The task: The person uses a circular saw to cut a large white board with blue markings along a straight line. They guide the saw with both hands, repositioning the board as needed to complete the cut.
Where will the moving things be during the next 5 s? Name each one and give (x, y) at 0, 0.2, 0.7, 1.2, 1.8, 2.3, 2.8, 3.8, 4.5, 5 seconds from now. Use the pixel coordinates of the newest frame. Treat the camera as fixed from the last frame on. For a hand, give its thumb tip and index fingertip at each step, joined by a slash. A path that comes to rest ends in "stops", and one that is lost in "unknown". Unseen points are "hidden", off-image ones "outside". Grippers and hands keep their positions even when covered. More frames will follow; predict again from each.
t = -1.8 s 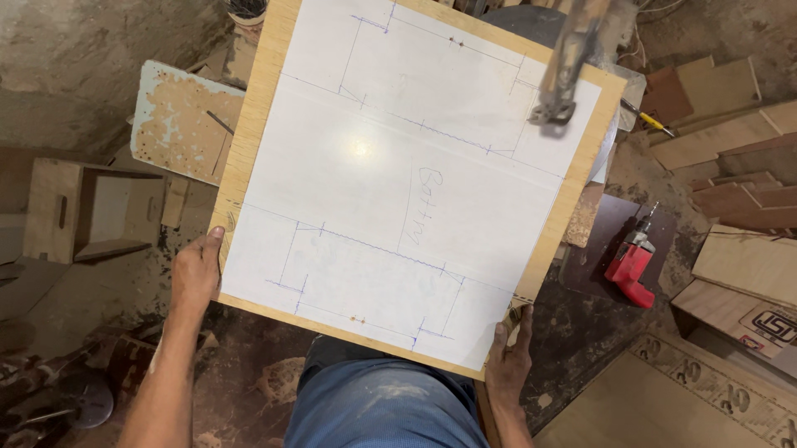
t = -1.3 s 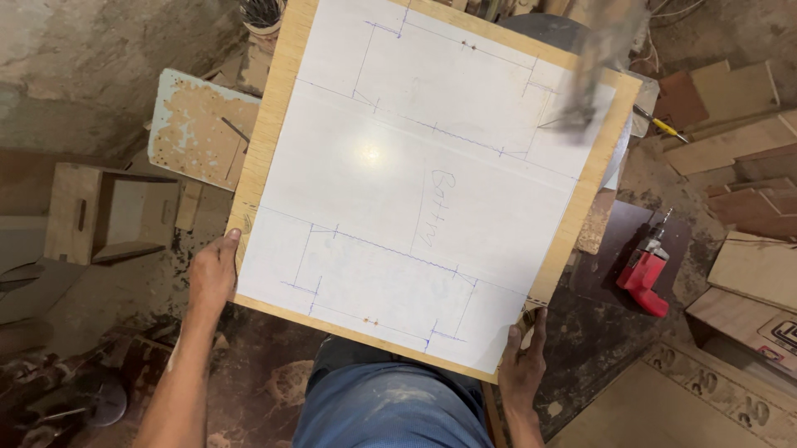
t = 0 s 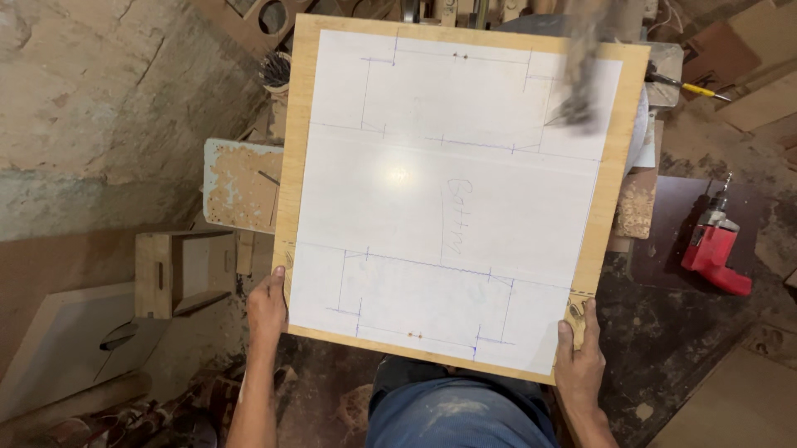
plywood board with white sheet and blue markings: (446, 197) (446, 194) (445, 192) (448, 190) (450, 189) (466, 193) (495, 211) (590, 221) (580, 233) (581, 233)
left hand: (278, 269)/(283, 278) (278, 269)/(282, 278) (278, 267)/(281, 276) (280, 266)/(283, 275) (284, 268)/(289, 278) (321, 298)/(329, 313) (389, 362)/(395, 382) (514, 121)/(502, 75) (517, 116)/(503, 68) (517, 115)/(503, 67)
right hand: (562, 326)/(590, 303) (563, 326)/(592, 303) (564, 324)/(593, 303) (566, 320)/(597, 299) (572, 316)/(603, 295) (616, 306)/(645, 277) (532, 398)/(526, 388) (677, 404)/(672, 404) (670, 414)/(653, 409) (670, 414)/(653, 409)

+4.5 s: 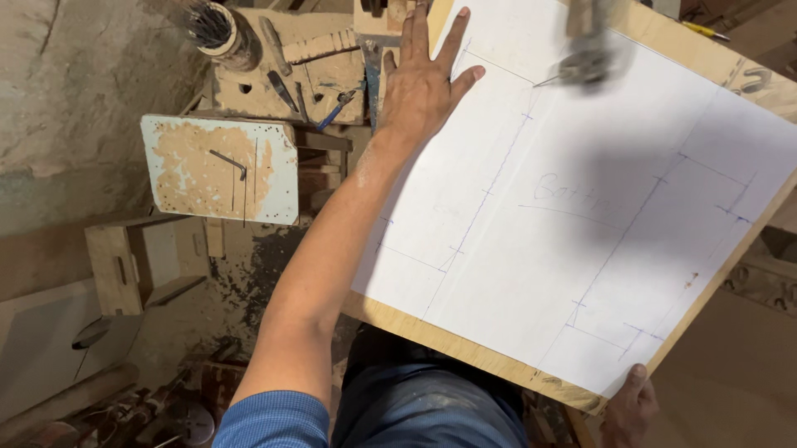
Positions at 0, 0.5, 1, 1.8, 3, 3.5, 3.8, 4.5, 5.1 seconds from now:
plywood board with white sheet and blue markings: (557, 199) (558, 199) (559, 197) (555, 197) (561, 190) (516, 172) (488, 158) (441, 167) (394, 90)
right hand: (641, 368)/(625, 361) (642, 368)/(625, 361) (645, 367)/(629, 362) (642, 365)/(624, 360) (629, 372)/(610, 363) (562, 368)/(536, 368) (525, 392)/(520, 387) outside (629, 54)/(658, 27)

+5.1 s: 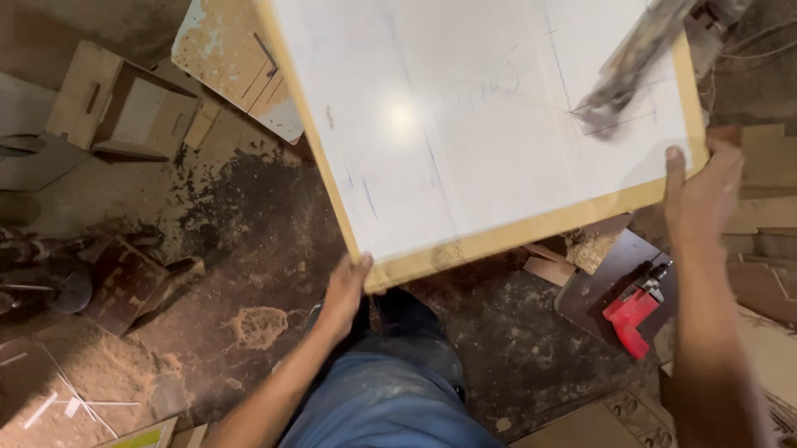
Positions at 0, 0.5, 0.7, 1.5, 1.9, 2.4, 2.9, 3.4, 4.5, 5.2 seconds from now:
plywood board with white sheet and blue markings: (479, 85) (544, 31) (536, 30) (531, 40) (534, 39) (537, 34) (537, 31) stops
left hand: (366, 251)/(369, 245) (336, 70)/(335, 75) (332, 55)/(325, 57) (332, 49)/(322, 64) (340, 43)/(328, 57) (340, 39)/(329, 51) (340, 35)/(332, 48) (345, 31)/(334, 43) (348, 21)/(336, 36) (351, 16)/(340, 35)
right hand: (674, 162)/(705, 152) (600, 237)/(644, 229) (583, 242)/(623, 231) (593, 232)/(636, 226) (597, 232)/(638, 225) (599, 232)/(638, 225) (600, 231)/(638, 223) (601, 231)/(640, 224) (605, 225)/(643, 217) (609, 223)/(647, 214)

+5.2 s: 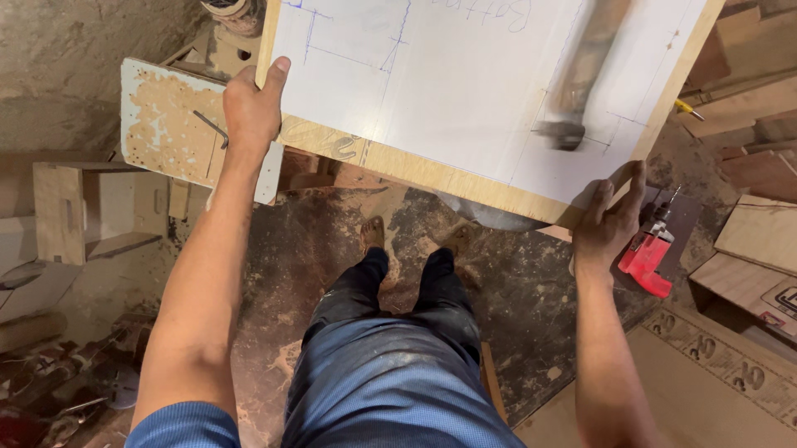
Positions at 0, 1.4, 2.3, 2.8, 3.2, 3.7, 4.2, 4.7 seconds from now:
plywood board with white sheet and blue markings: (479, 10) (486, 11) (487, 16) outside outside outside outside (489, 3)
left hand: (282, 60)/(277, 80) (285, 49)/(279, 71) (286, 40)/(281, 56) (283, 35)/(277, 48) (282, 27)/(276, 41) (283, 21)/(278, 44) (285, 26)/(281, 42) (275, 41)/(278, 57)
right hand: (609, 182)/(646, 161) (620, 173)/(655, 150) (625, 163)/(659, 142) (626, 155)/(659, 134) (624, 155)/(655, 137) (625, 158)/(658, 140) (630, 164)/(664, 148) (647, 142)/(665, 123)

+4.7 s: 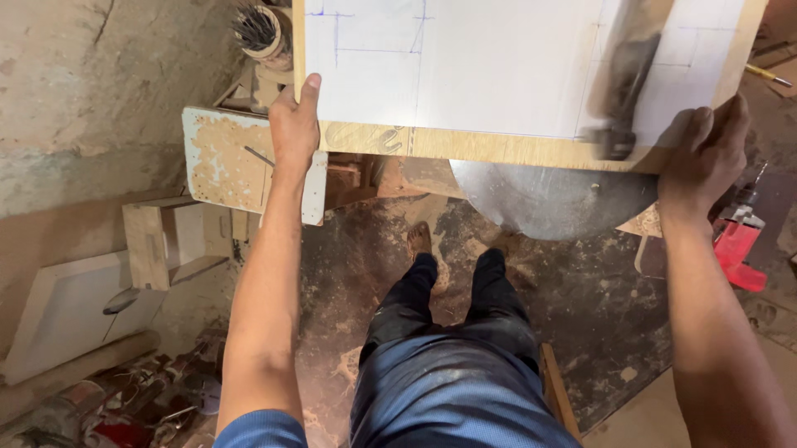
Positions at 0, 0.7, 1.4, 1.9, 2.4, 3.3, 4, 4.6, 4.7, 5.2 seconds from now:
plywood board with white sheet and blue markings: (513, 7) (471, 31) (443, 110) (434, 151) (425, 146) (430, 139) (431, 136) stops
left hand: (313, 78)/(318, 91) (350, 208)/(354, 206) (233, 155)/(217, 162) (242, 235)/(250, 253) (243, 223)/(251, 251) (245, 218)/(255, 247) (245, 217)/(258, 248) (247, 214)/(257, 242) stops
right hand: (708, 122)/(728, 99) (721, 64)/(736, 36) unknown

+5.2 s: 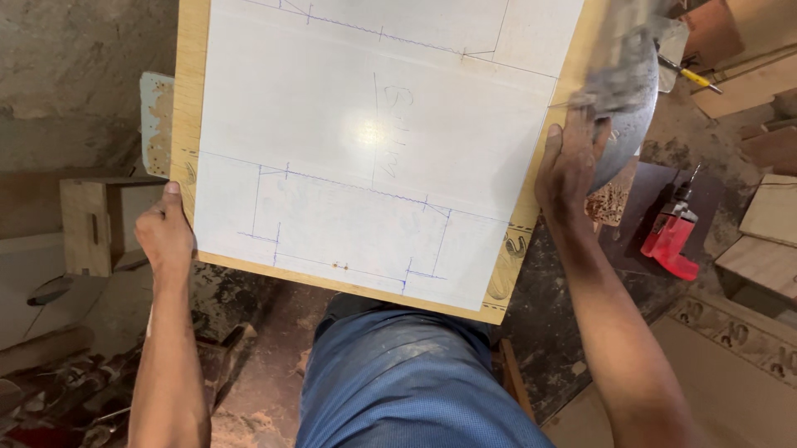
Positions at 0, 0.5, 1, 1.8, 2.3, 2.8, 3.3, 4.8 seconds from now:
plywood board with white sheet and blue markings: (375, 108) (375, 104) (377, 100) (378, 94) (381, 88) (380, 84) (382, 81) (380, 66)
left hand: (170, 185)/(186, 215) (170, 181)/(184, 212) (171, 179)/(187, 215) (170, 174)/(186, 206) (172, 173)/(187, 208) (170, 171)/(189, 202) (171, 167)/(184, 190) (170, 152)/(185, 188)
right hand: (556, 126)/(573, 100) (557, 125)/(565, 115) (564, 121)/(575, 97) (571, 124)/(575, 107) (573, 109)/(593, 84) (580, 97)/(597, 65) (578, 110)/(597, 87) (550, 166)/(569, 132)

